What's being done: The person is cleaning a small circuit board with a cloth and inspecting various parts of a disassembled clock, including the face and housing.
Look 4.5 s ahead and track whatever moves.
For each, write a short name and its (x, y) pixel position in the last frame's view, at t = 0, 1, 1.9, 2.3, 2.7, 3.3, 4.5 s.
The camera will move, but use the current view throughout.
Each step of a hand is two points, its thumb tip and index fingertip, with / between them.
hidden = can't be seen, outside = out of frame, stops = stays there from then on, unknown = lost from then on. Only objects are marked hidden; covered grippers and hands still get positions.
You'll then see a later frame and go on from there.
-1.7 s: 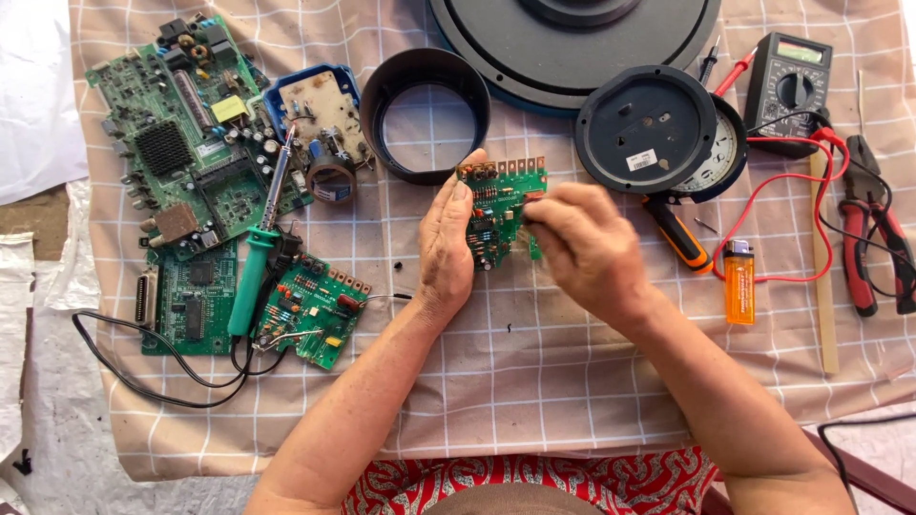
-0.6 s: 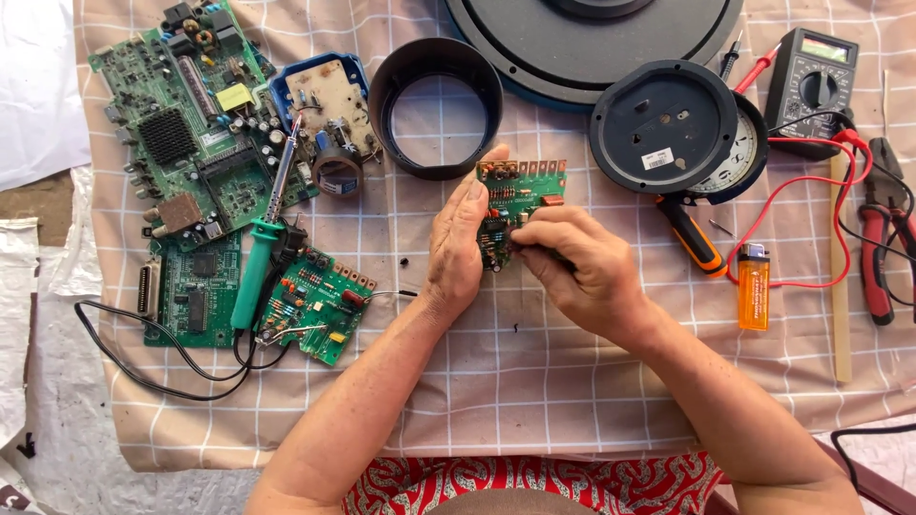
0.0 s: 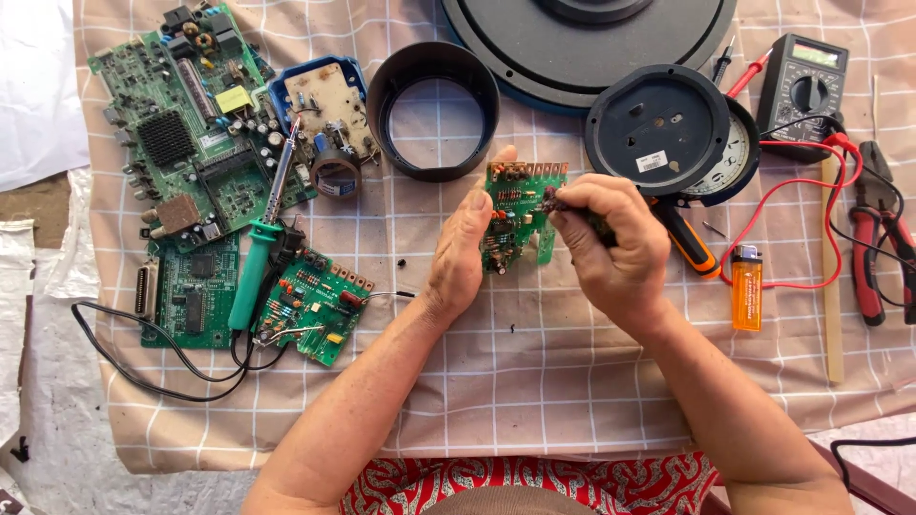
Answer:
dark crumpled cloth: (580, 216) (591, 222) (588, 224) (587, 220) (574, 232) (558, 262) (593, 234)
left hand: (498, 198)/(513, 157) (495, 201)/(514, 162) (488, 188)/(492, 158) (479, 187)/(478, 159) (477, 190)/(482, 159) (495, 202)/(498, 151) (492, 206)/(529, 201)
right hand: (555, 208)/(564, 195) (562, 214)/(563, 204) (569, 213)/(566, 204) (558, 214)/(565, 202) (553, 227)/(555, 212) (528, 261)/(524, 247) (567, 222)/(579, 211)

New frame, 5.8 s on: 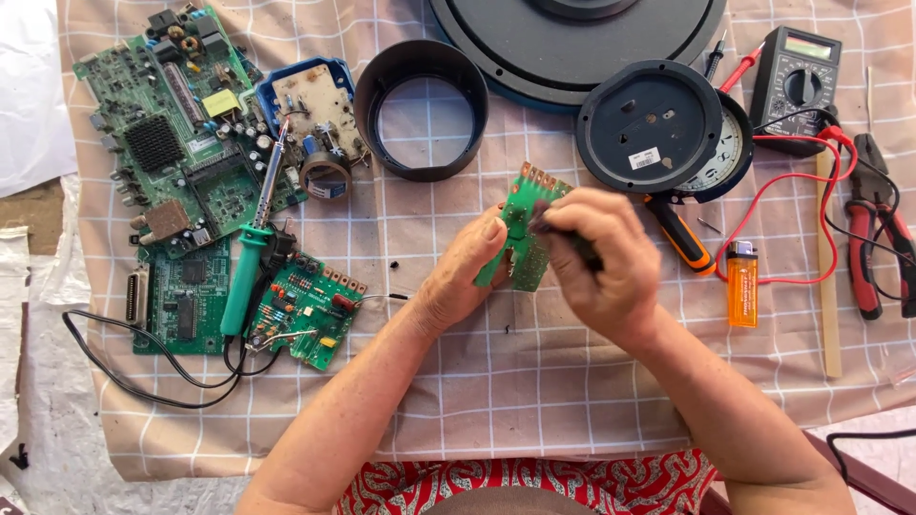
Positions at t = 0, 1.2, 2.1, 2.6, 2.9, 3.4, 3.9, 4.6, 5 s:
small green notched circuit board: (525, 225) (528, 236) (526, 212) (499, 201) (506, 203) (490, 196) (482, 193) (495, 203) (496, 205)
dark crumpled cloth: (561, 232) (571, 235) (522, 254) (575, 223) (522, 250) (592, 200) (557, 226) (588, 199) (605, 186)
left hand: (501, 223)/(537, 195) (511, 236)/(548, 212) (490, 226)/(534, 202) (457, 187)/(488, 180) (466, 198)/(498, 194) (445, 166)/(488, 169) (432, 177)/(462, 173) (454, 172)/(490, 168) (454, 178)/(494, 173)
right hand: (543, 226)/(550, 216) (550, 229)/(559, 218) (514, 259)/(517, 246) (557, 220)/(569, 209) (511, 251)/(514, 240) (572, 191)/(580, 182) (531, 221)/(535, 211) (563, 185)/(566, 179) (588, 174)/(597, 167)

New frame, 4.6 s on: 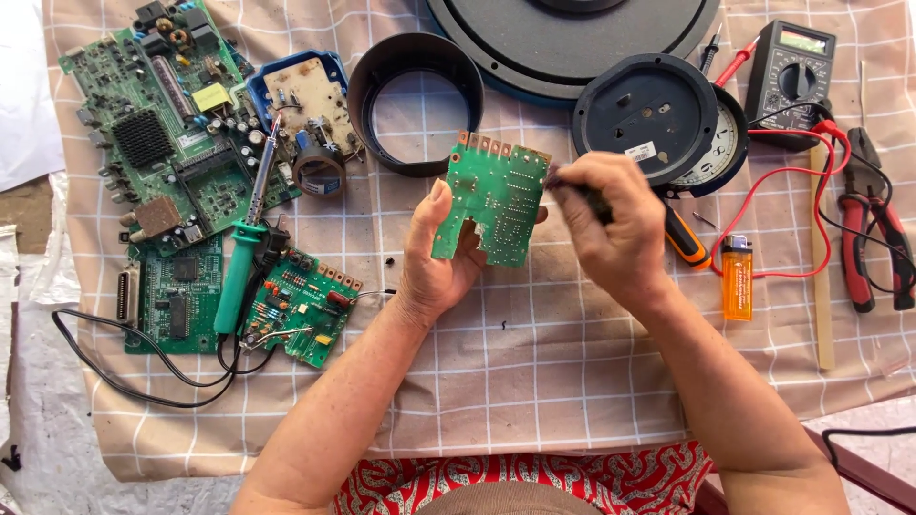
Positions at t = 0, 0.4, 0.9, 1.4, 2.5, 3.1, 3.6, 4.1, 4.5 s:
small green notched circuit board: (491, 197) (493, 199) (471, 183) (470, 185) (474, 184) (503, 196) (508, 194) (568, 258) (546, 278)
dark crumpled cloth: (584, 193) (602, 180) (546, 228) (550, 232) (552, 234) (561, 233) (530, 246) (619, 161) (600, 178)
left hand: (450, 166)/(486, 162) (450, 172)/(490, 167) (425, 162)/(458, 159) (429, 161)/(455, 160) (431, 161)/(471, 166) (462, 191)/(515, 162) (483, 211)/(514, 164) (583, 347)/(566, 226) (589, 332)/(546, 242)
right hand: (559, 179)/(562, 173) (584, 168)/(593, 161) (522, 223)/(528, 211) (527, 230)/(533, 218) (526, 228)/(534, 217) (533, 232)/(549, 205) (512, 236)/(511, 224) (597, 156)/(623, 144) (580, 169)/(597, 154)

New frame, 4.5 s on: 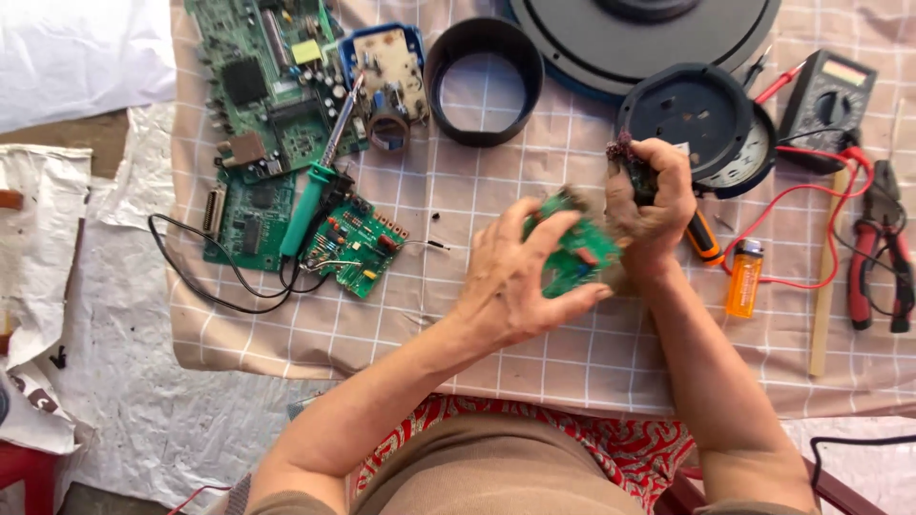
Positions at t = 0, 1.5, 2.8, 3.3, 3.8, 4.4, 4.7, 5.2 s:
small green notched circuit board: (571, 248) (546, 287) stops
dark crumpled cloth: (633, 169) (621, 172) (522, 142) (541, 195) (616, 219) (609, 244) (642, 251) (609, 252)
black ring-shaped clock housing: (482, 82) (525, 166) (522, 173) (532, 173) (539, 166) (584, 202) (510, 156) (478, 159)
left hand: (601, 293)/(577, 213) (489, 195)/(462, 144) (479, 195)/(464, 147) (484, 195)/(467, 146) (517, 202)/(479, 146) (577, 247)/(564, 183) (491, 193)/(446, 136) (411, 180)/(405, 140)
right hand: (616, 159)/(634, 147) (609, 161)/(623, 148) (530, 157)/(525, 148) (531, 202)/(530, 178) (601, 211)/(607, 201) (597, 232)/(603, 217) (639, 236)/(641, 228) (614, 241)/(615, 231)

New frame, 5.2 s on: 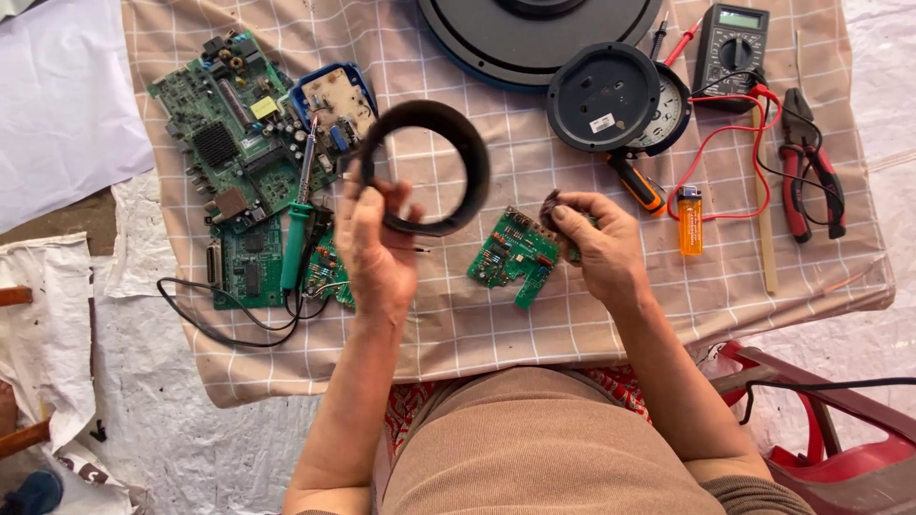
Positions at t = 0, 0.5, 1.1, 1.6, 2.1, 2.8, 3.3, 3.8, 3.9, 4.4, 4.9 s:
dark crumpled cloth: (560, 219) (504, 223) (481, 233) (536, 267) (483, 308) (404, 353) (563, 226) (482, 290) (482, 273) (490, 227) (504, 232)
black ring-shaped clock housing: (424, 167) (507, 227) (517, 206) (427, 160) (447, 179) (586, 371) (471, 260) (485, 259) (475, 249) (466, 258) (485, 261)
left hand: (373, 197)/(362, 165) (458, 238)/(457, 201) (453, 212)/(461, 195) (367, 196)/(395, 195) (374, 214)/(420, 208) (471, 328)/(515, 288) (440, 272)/(426, 232) (457, 269)/(442, 235) (477, 268)/(460, 234) (457, 300)/(441, 234) (495, 307)/(469, 242)
right hand: (560, 208)/(561, 200) (499, 225)/(499, 204) (471, 240)/(457, 228) (509, 266)/(506, 257) (458, 285)/(457, 278) (511, 228)/(518, 212) (559, 250)/(566, 202) (459, 291)/(448, 282) (468, 269)/(456, 258) (500, 236)/(493, 220) (493, 225)/(492, 214)

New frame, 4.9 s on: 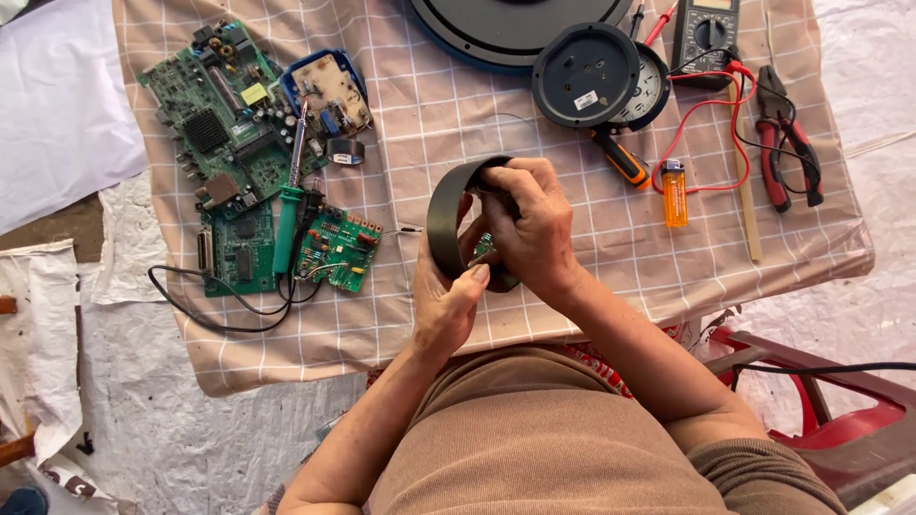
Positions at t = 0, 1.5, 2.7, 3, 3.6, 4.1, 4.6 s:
dark crumpled cloth: (497, 195) (498, 200) (556, 193) (539, 219) (553, 235) hidden hidden
black ring-shaped clock housing: (479, 222) (471, 201) (440, 177) (438, 185) (455, 199) (508, 223) (491, 211)
left hand: (490, 266)/(463, 205) (483, 266)/(456, 211) (433, 253)/(404, 160) (436, 272)/(401, 176) (438, 290)/(413, 181) (505, 310)/(475, 221) (501, 293)/(462, 213)
right hand: (486, 189)/(485, 177) (505, 197)/(498, 182) (553, 222)/(559, 155) (532, 244)/(538, 208) (536, 267)/(580, 253) (513, 303)/(494, 296) (516, 236)/(511, 227)

